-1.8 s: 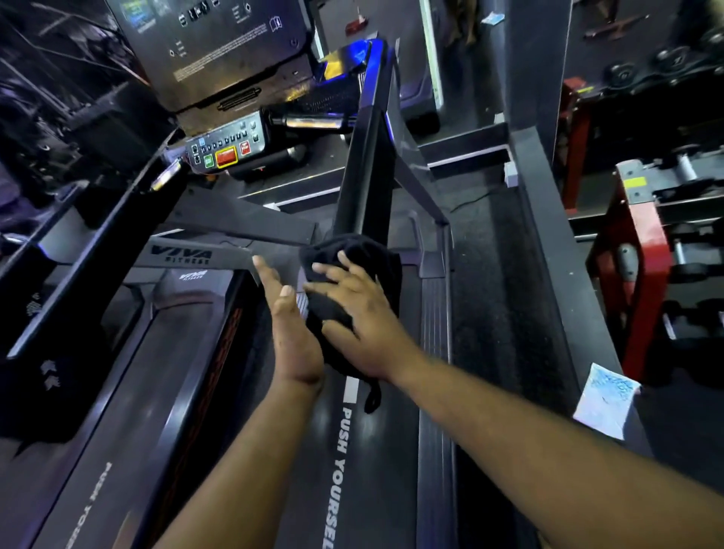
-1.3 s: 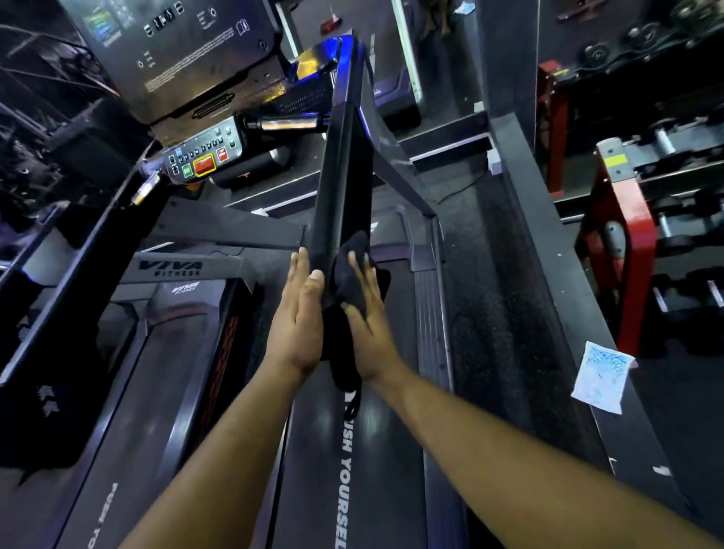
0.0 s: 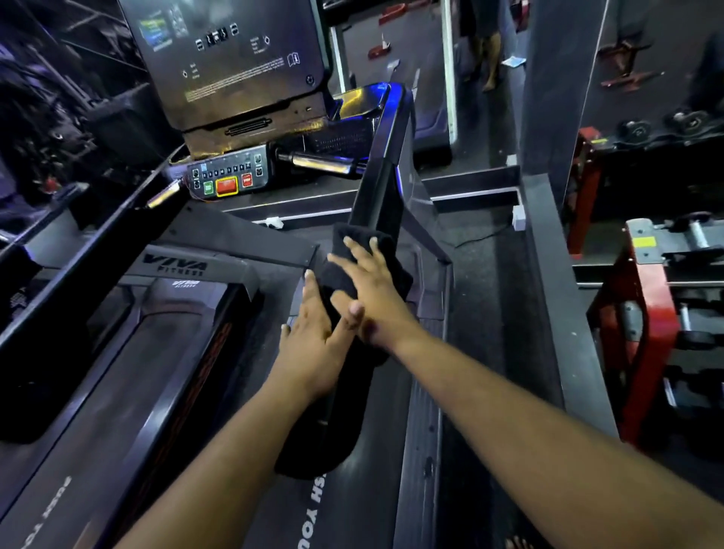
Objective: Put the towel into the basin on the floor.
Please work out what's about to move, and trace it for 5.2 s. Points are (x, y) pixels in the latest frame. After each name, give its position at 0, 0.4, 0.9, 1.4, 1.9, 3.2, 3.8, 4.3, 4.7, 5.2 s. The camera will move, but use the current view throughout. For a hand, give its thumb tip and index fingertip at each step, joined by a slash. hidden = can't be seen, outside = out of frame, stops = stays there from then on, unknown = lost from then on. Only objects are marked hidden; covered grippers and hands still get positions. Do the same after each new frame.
dark blue towel: (364, 272) (381, 230) (381, 266) (374, 222) (375, 240) (364, 259) (326, 539) outside outside hidden
left hand: (360, 302)/(311, 268) (371, 287)/(335, 253) (373, 284)/(339, 253) (380, 291)/(338, 255) (380, 290)/(341, 252) (340, 320)/(290, 296) outside/(291, 499) outside outside unknown
right hand: (330, 290)/(326, 251) (364, 239)/(379, 209) (357, 264)/(382, 232) (335, 227)/(328, 207) (359, 238)/(387, 203) (334, 266)/(333, 241) outside/(254, 530) outside outside unknown

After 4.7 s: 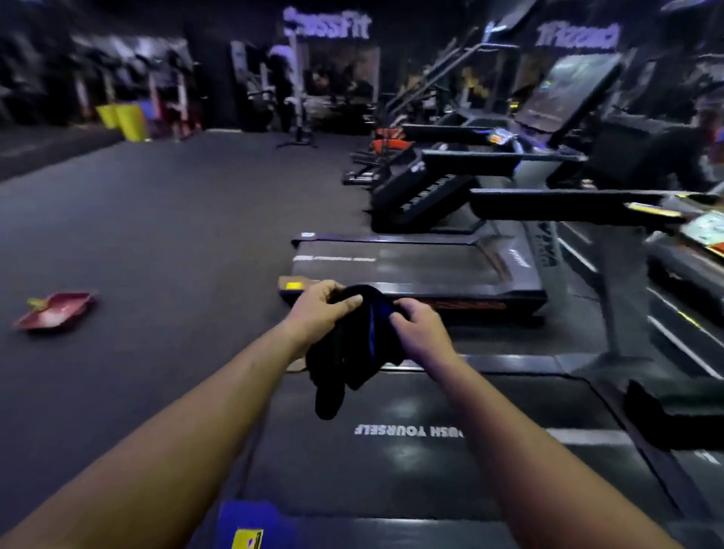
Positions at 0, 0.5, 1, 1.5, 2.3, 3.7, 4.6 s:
dark blue towel: (355, 340) (258, 365) (121, 376) outside outside outside outside
left hand: (364, 299)/(356, 299) (147, 377)/(142, 377) (68, 371)/(68, 360) outside outside outside outside
right hand: (391, 317)/(384, 316) (268, 288)/(271, 286) (44, 307)/(49, 307) outside outside outside outside

